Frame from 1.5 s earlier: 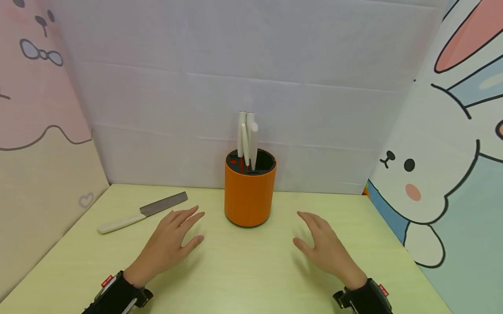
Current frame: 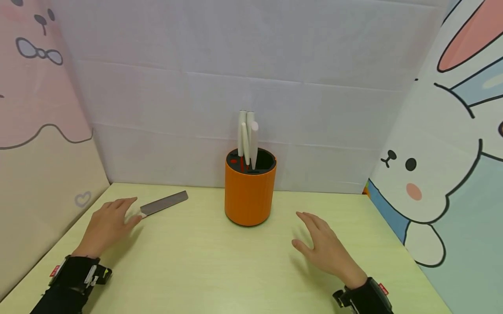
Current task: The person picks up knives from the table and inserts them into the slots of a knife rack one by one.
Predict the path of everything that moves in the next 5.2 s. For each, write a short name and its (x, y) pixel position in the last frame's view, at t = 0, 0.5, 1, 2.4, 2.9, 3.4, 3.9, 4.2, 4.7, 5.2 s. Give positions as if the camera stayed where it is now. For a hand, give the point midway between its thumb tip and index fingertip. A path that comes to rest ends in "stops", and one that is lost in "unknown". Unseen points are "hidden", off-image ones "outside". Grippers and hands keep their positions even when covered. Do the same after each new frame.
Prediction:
white-handled knife with rectangular blade: (145, 212) (145, 212) (144, 213) (157, 225) (177, 241) (195, 246) (222, 249) (237, 248) (255, 248) (263, 251)
left hand: (138, 209) (129, 220) (126, 225) (135, 237) (152, 251) (172, 254) (199, 254) (215, 253) (234, 251) (244, 253)

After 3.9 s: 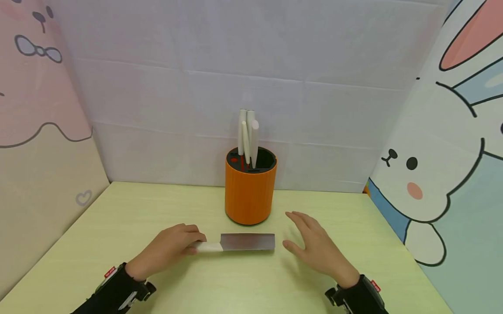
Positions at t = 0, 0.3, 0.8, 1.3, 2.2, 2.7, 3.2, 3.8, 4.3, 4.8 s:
white-handled knife with rectangular blade: (223, 244) (238, 244) (255, 244) (264, 247) (264, 250) (263, 248) (265, 249) (265, 248) (267, 241) (270, 229)
left hand: (200, 250) (215, 249) (234, 247) (244, 250) (243, 250) (230, 208) (220, 199) stops

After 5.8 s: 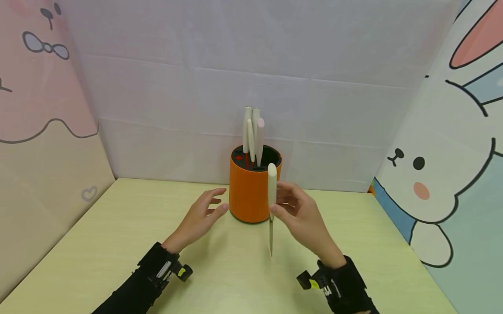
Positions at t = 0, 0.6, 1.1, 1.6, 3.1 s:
white-handled knife with rectangular blade: (272, 215) (267, 215) (267, 217) (268, 215) (253, 114)

